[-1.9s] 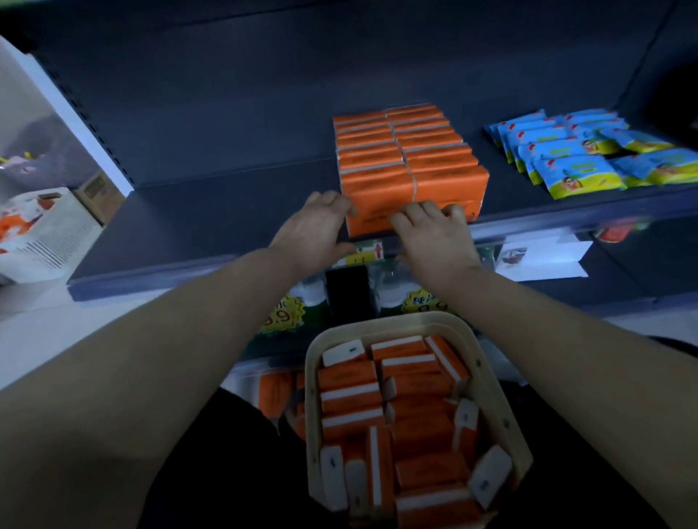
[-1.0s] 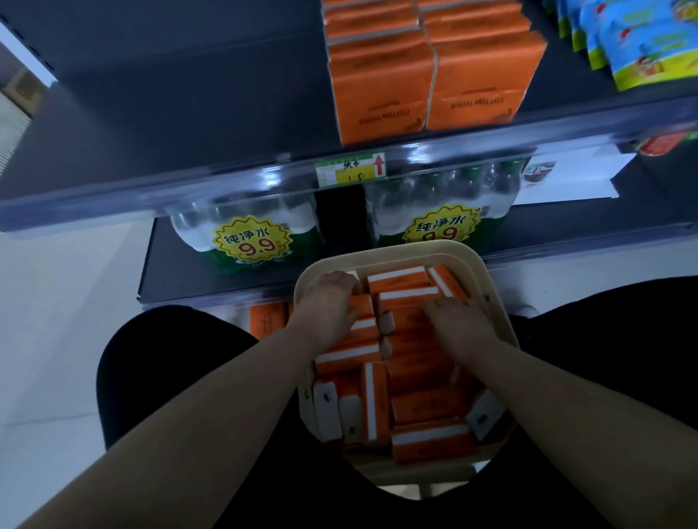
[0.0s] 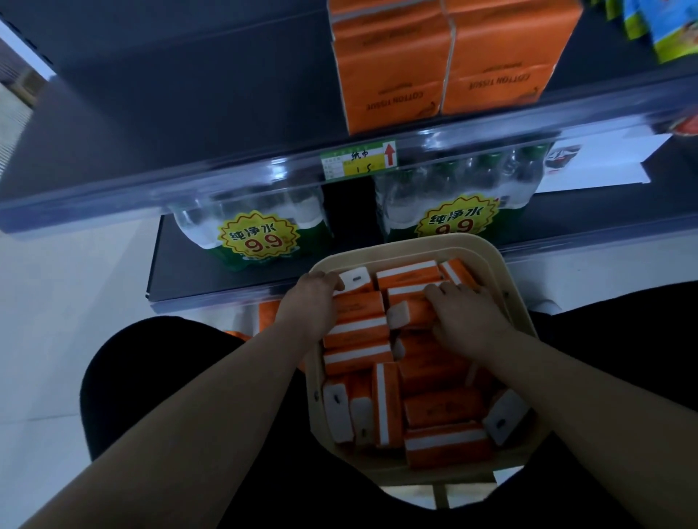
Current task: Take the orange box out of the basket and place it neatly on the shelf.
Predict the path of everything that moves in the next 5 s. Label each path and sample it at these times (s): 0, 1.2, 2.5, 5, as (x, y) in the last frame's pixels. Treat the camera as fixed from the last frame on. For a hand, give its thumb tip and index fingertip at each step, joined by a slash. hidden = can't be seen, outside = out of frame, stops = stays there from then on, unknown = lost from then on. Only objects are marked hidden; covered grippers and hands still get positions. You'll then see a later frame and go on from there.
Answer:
orange tissue pack: (356, 305) (354, 294) (255, 178) outside
orange tissue pack: (412, 314) (427, 308) (378, 202) hidden
left hand: (331, 296)/(342, 280) (338, 277)/(331, 265) (227, 180)/(209, 154) outside
right hand: (427, 316)/(423, 289) (424, 296)/(427, 273) (403, 209)/(393, 151) unknown

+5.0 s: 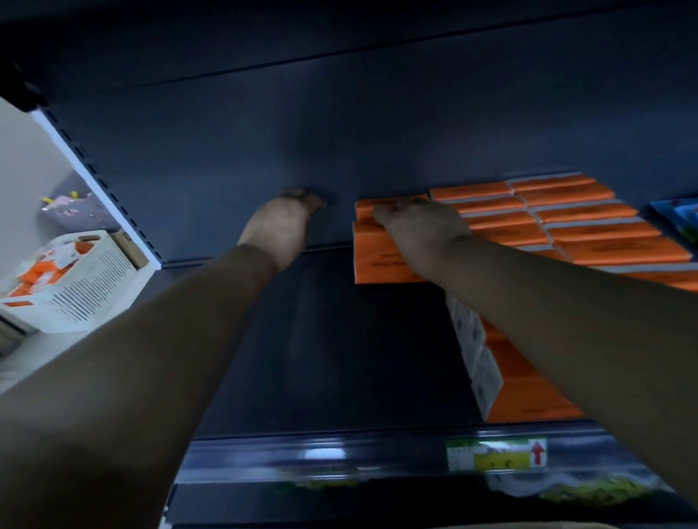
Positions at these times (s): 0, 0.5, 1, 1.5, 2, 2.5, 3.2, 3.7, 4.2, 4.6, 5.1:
orange tissue pack: hidden (395, 240) (388, 237) (386, 224) stops
left hand: (297, 219)/(321, 195) (308, 228)/(328, 204) (308, 238)/(337, 209) (351, 372)/(395, 322) outside outside outside outside outside outside outside

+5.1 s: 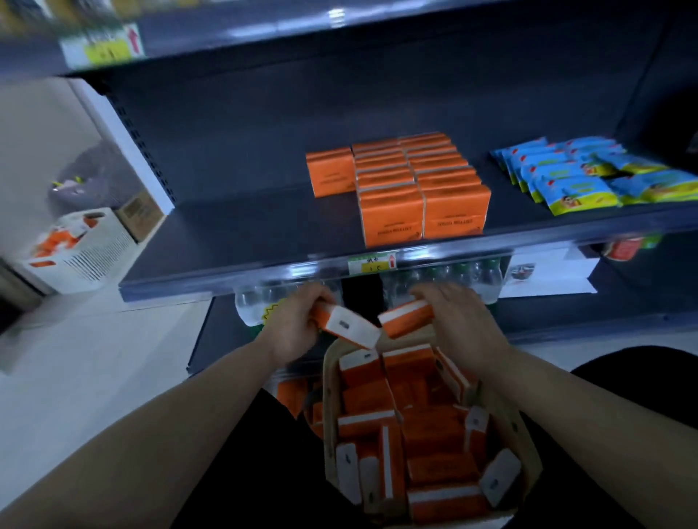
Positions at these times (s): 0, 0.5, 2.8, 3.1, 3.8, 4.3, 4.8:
orange tissue pack: (346, 324) (313, 262) (328, 192) (337, 188) (332, 190) stops
orange tissue pack: (406, 317) (392, 288) (331, 167) stops
left hand: (311, 324)/(333, 305) (291, 265)/(294, 246) (304, 184)/(316, 165) (312, 183)/(320, 163) (323, 211)/(333, 187) (369, 330)/(378, 306) (377, 350)/(384, 335)
right hand: (431, 325)/(411, 293) (411, 284)/(404, 252) (359, 174)/(360, 165) (361, 174)/(363, 173) (377, 202)/(375, 186) (440, 329)/(431, 312) (446, 374)/(443, 348)

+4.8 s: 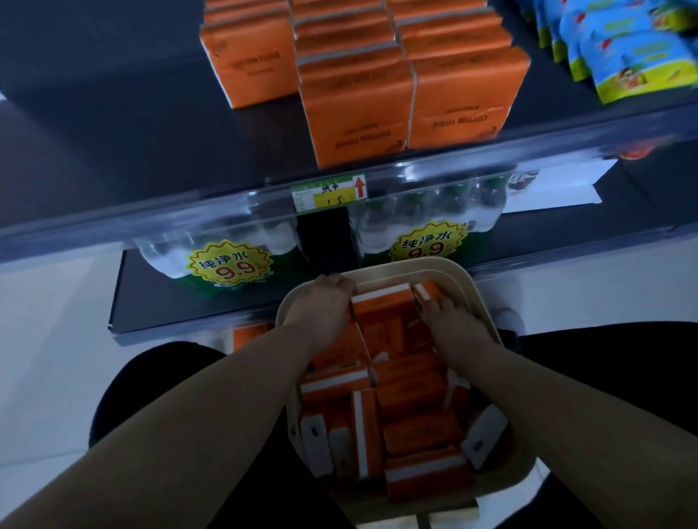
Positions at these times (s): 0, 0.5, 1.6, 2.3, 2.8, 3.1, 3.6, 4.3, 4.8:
orange tissue pack: (331, 310) (337, 307) (345, 316) (335, 313) (283, 242) (182, 129) (238, 84) (244, 51) (244, 51)
orange tissue pack: (382, 300) (370, 303) (394, 305) (407, 292) (379, 254) (322, 181) (293, 159) (221, 102) (245, 111)
left hand: (344, 306)/(352, 284) (316, 298)/(328, 278) (336, 320)/(334, 294) (316, 311)/(306, 285) (228, 253)/(226, 221) (90, 132)/(106, 89) (186, 72)/(195, 49) (127, 38)/(145, 38) (218, 122)/(207, 77)
right hand: (429, 324)/(425, 290) (396, 320)/(385, 283) (415, 320)/(413, 295) (427, 302)/(429, 271) (443, 264)/(400, 204) (382, 172)/(329, 101) (339, 150)/(301, 95) (254, 80)/(217, 28) (265, 83)/(238, 35)

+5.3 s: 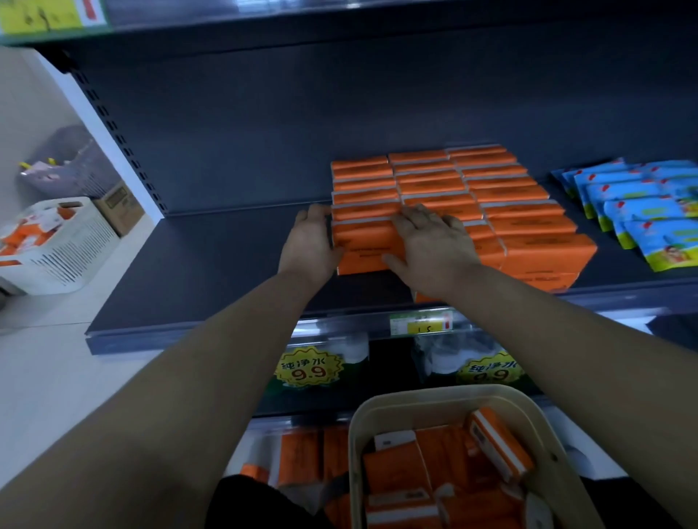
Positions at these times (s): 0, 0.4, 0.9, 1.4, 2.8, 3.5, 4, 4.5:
orange tissue pack: (402, 517) (402, 517) (402, 517) (402, 517) (422, 466) (409, 410) (367, 276) (378, 262)
orange tissue pack: (476, 507) (476, 507) (476, 507) (476, 507) (461, 507) (491, 440) (482, 358) (431, 328)
left hand: (346, 242)/(336, 215) (345, 263)/(348, 227) (429, 402)/(428, 361) (434, 435)/(437, 408) (408, 465)/(402, 428) (389, 415)/(383, 381) (338, 270)/(343, 242) (356, 245)/(365, 226)
right hand: (383, 251)/(394, 207) (411, 276)/(417, 229) (505, 408)/(491, 367) (508, 466)/(500, 417) (480, 484)/(471, 480) (514, 422)/(498, 392) (510, 340)/(494, 312) (458, 312)/(444, 286)

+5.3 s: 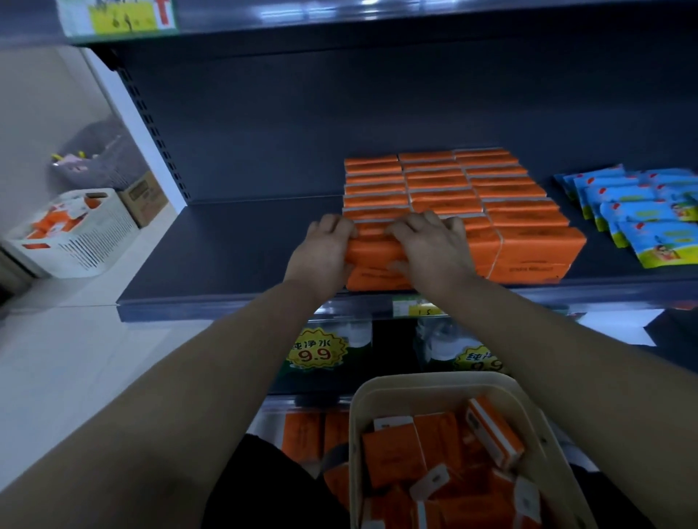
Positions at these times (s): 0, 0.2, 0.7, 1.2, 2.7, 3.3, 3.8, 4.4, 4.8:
orange tissue pack: (494, 432) (494, 432) (494, 432) (494, 432) (494, 432) (487, 426) (471, 419) (424, 426) (444, 436)
orange tissue pack: (393, 455) (393, 455) (393, 455) (393, 455) (393, 455) (407, 467) (416, 466) (427, 454) (444, 468)
left hand: (347, 262)/(353, 232) (347, 256)/(352, 227) (357, 269)/(351, 220) (370, 255)/(359, 214) (442, 391)/(440, 355) (432, 439)/(428, 416) (431, 441)/(429, 422) (418, 449)/(407, 425) (429, 457)/(425, 423)
right hand: (393, 258)/(389, 227) (411, 254)/(401, 220) (406, 257)/(398, 215) (420, 255)/(407, 216) (526, 386)/(503, 352) (495, 444)/(493, 406) (489, 443)/(478, 430) (447, 422)/(435, 392) (466, 447)/(460, 414)

